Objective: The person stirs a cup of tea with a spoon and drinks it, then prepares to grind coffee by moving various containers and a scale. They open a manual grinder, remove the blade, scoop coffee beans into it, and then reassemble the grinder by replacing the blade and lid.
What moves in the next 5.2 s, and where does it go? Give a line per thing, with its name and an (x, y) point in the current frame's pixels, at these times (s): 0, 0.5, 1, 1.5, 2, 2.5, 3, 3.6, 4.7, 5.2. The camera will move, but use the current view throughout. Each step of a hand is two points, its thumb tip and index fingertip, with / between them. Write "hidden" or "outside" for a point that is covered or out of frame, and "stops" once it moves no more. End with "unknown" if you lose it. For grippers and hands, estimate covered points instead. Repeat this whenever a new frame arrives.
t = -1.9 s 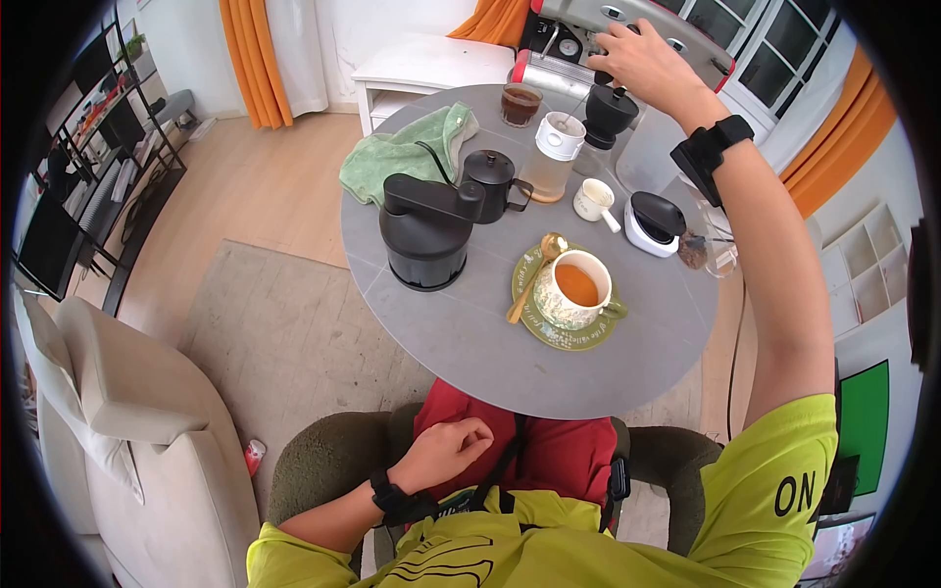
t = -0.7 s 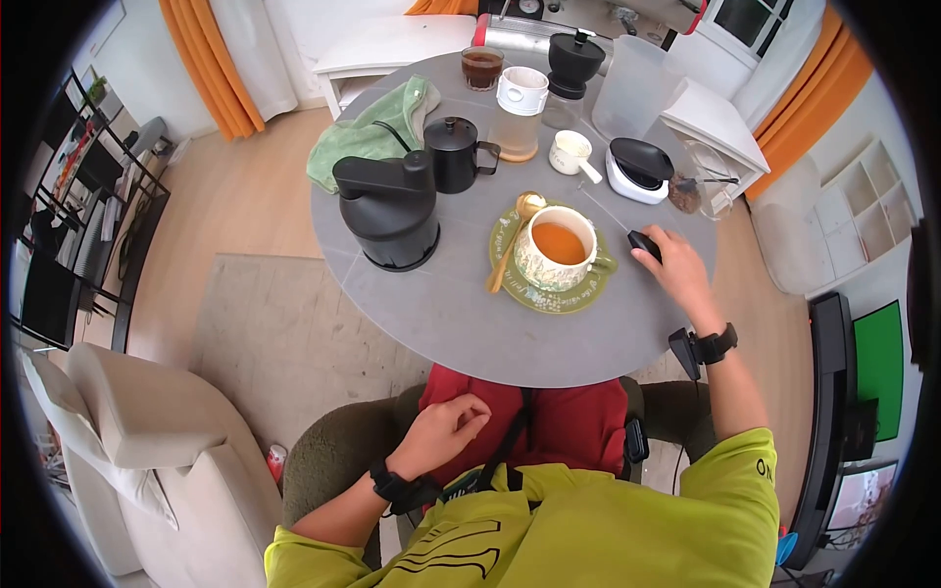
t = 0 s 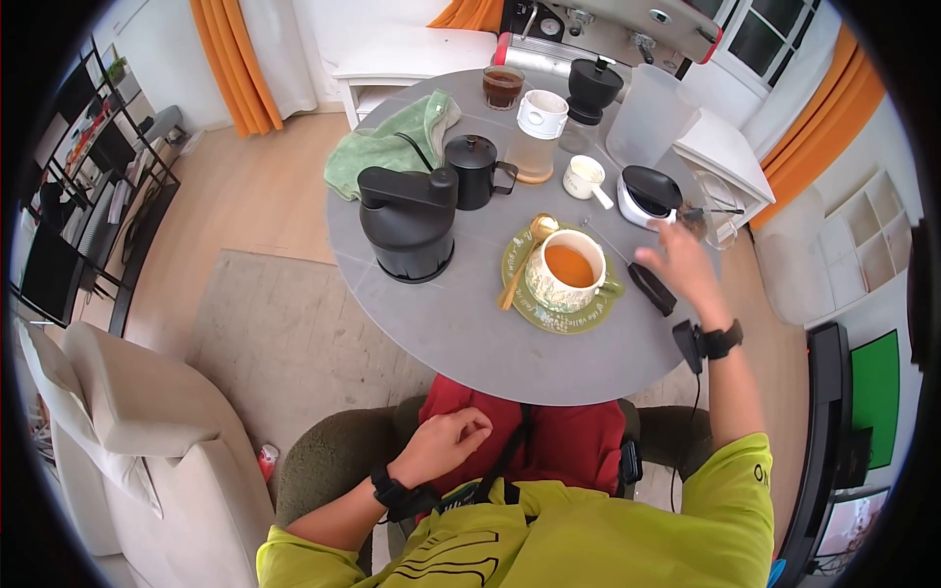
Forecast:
white tea infuser cup: (543, 115) (543, 115) (541, 113) (545, 103) (573, 102) (594, 152) (591, 156) stops
left hand: (486, 433)/(485, 428) (483, 435)/(485, 427) (486, 436)/(485, 430) (486, 436)/(484, 431) (485, 437)/(485, 428) (484, 436)/(484, 428) (483, 437)/(484, 428) (484, 435)/(484, 427) (490, 428)/(495, 425) (406, 353)/(429, 344)
right hand: (641, 252)/(653, 227) (545, 120)/(573, 88) (532, 116)/(557, 76) (536, 108)/(564, 67) (566, 105)/(591, 72) (590, 158)/(610, 120) (580, 158)/(603, 114) (528, 157)/(531, 103) (528, 136)/(544, 84) (533, 136)/(550, 78)

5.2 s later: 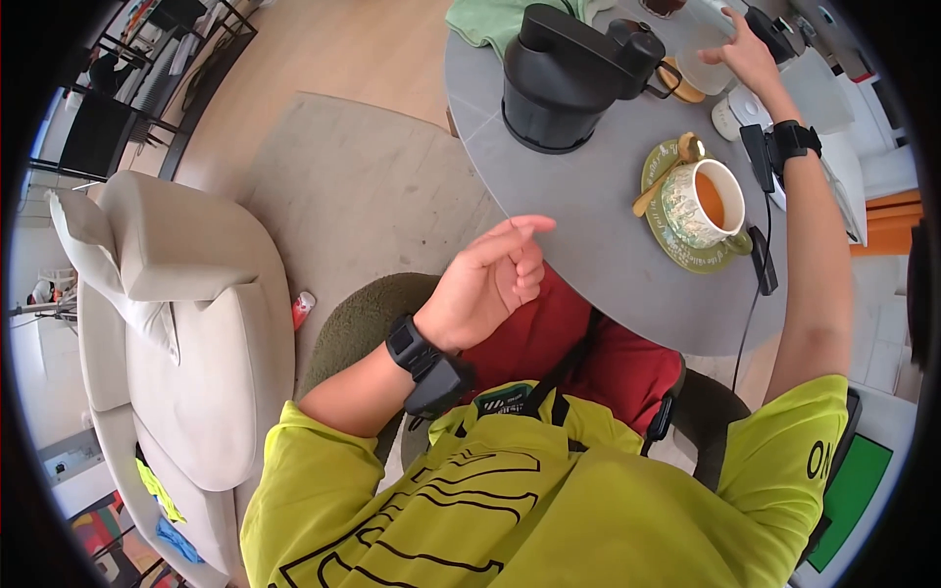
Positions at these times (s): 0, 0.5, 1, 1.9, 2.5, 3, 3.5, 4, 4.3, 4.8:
large black electric kettle: (559, 82) (559, 82) (559, 82) (559, 82) (559, 82) (559, 82) (559, 82) (559, 82) (580, 87) (585, 87)
left hand: (525, 228)/(553, 225) (534, 242)/(559, 232) (535, 243)/(558, 231) (535, 244)/(556, 233) (559, 270)/(573, 258) (770, 195)/(775, 136) (692, 93)/(684, 56) (582, 82)/outside (608, 122)/(534, 31) (600, 114)/(514, 30)
right hand: (703, 53)/(731, 8) (697, 47)/(719, 1) (699, 52)/(719, 8) (697, 57)/(717, 13) (807, 91)/(808, 77) (782, 316)/(766, 321) (776, 309)/(762, 316) stops

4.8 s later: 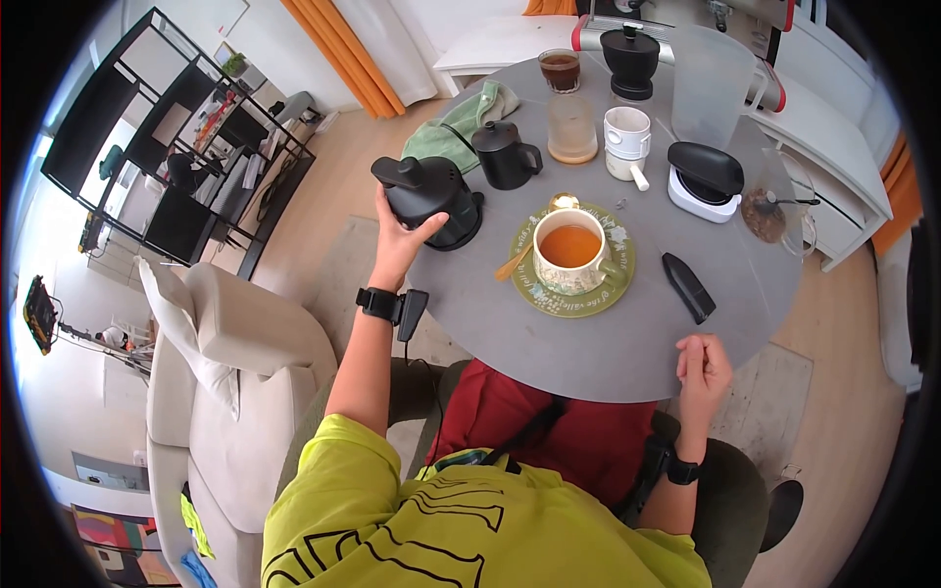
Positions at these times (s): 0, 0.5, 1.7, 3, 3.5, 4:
large black electric kettle: (431, 200) (416, 186) stops
left hand: (443, 215)/(387, 178) (515, 166)/(518, 161) (549, 121)/(512, 97) (576, 123)/(574, 69) (575, 118)/(562, 66) (574, 117)/(557, 68)

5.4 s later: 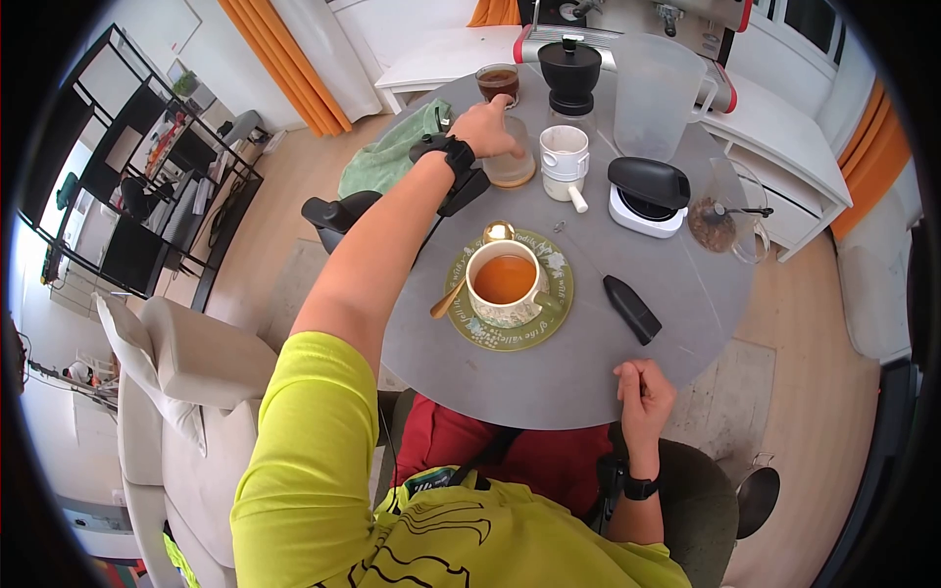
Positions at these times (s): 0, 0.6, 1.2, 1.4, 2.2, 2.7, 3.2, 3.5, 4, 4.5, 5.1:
white tea infuser cup: (563, 151) (563, 151) (566, 151) (566, 150) (493, 109) (500, 115) stops
left hand: (520, 154)/(505, 100) (561, 175)/(573, 98) (548, 169)/(578, 109) (551, 170)/(582, 112) (506, 113)/(487, 63) (516, 122)/(499, 70) (514, 123)/(497, 68) (532, 88)/(520, 57) (611, 520)/(705, 519) (633, 517)/(678, 506) (653, 517)/(671, 490)

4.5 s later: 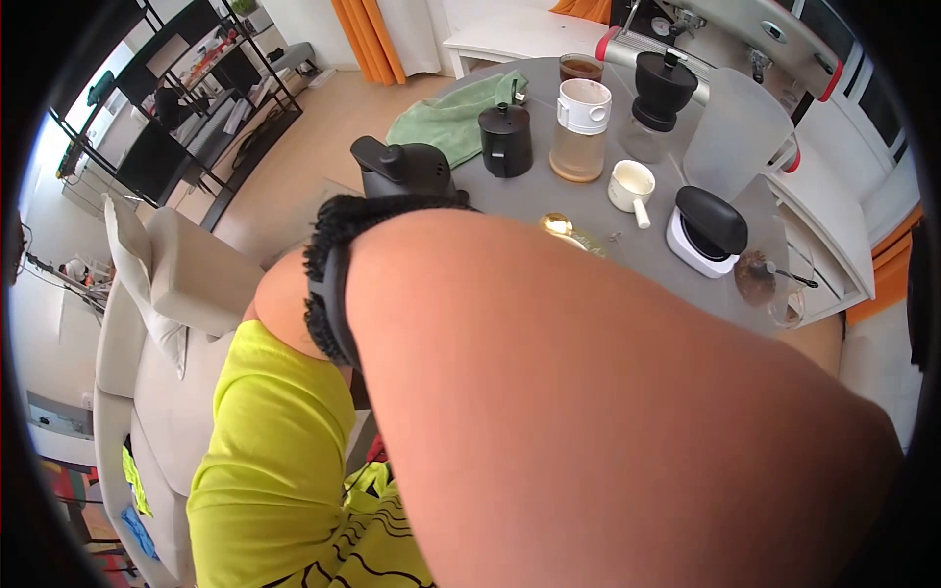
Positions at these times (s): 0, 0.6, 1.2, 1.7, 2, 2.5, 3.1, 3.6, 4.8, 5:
small white milk pitcher with handle: (631, 185) (631, 185) (631, 185) (631, 185) (631, 185) (627, 182) (635, 169) (653, 91) (588, 30) (579, 49)
left hand: (707, 575)/(734, 565) (722, 575)/(734, 551) (726, 284)/(677, 280) (369, 233)/(346, 274) (348, 241)/(329, 277) (333, 247)/(315, 281) (320, 255)/(304, 290) (306, 251)/(294, 285) (294, 250)/(282, 282) (292, 246)/(282, 283)
right hand: (641, 397)/(635, 400) (641, 399)/(634, 404) (649, 397)/(641, 400) (670, 332)/(657, 343) (654, 237)/(649, 240) (639, 203)/(626, 226) (656, 186)/(640, 201) (667, 120)/(657, 142) (601, 66)/(624, 74) (595, 81)/(615, 88)

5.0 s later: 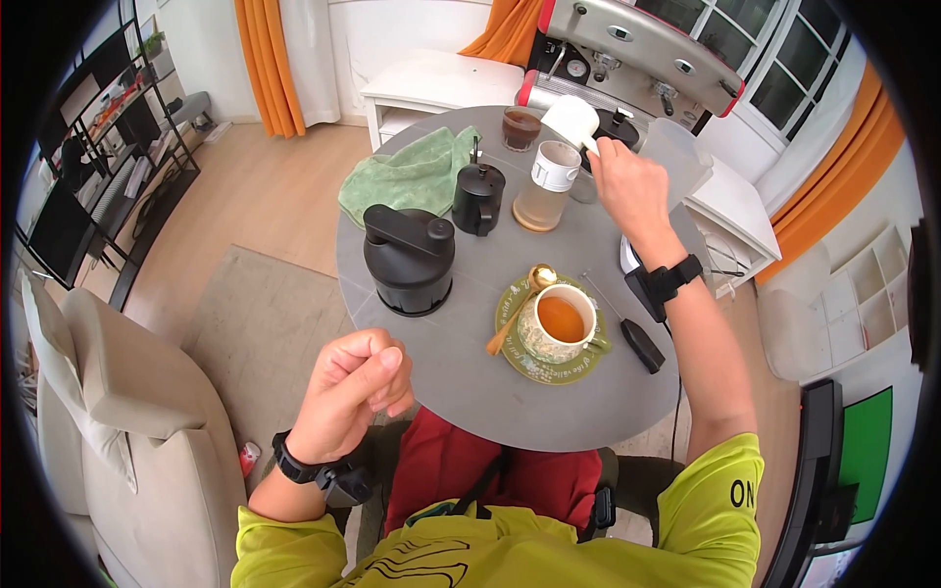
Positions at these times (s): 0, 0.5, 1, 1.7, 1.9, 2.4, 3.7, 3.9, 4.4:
white tea infuser cup: (556, 165) (556, 165) (556, 165) (556, 165) (556, 165) (556, 165) (582, 154) (575, 156) (607, 180)
small white milk pitcher with handle: (570, 121) (577, 127) (623, 181) (588, 233) stops
left hand: (392, 345)/(369, 388) (393, 343)/(373, 385) (397, 344)/(376, 382) (405, 346)/(380, 384) (425, 353)/(398, 393) (589, 300)/(577, 277) (594, 165)/(578, 105) (587, 167)/(573, 111) (615, 190)/(607, 139)
right hand: (591, 154)/(608, 160) (594, 162)/(611, 168) (639, 195)/(628, 212) (606, 246)/(596, 263) (608, 244)/(593, 267) (632, 352)/(626, 348) (623, 383)/(621, 384) (625, 384)/(623, 384) unknown

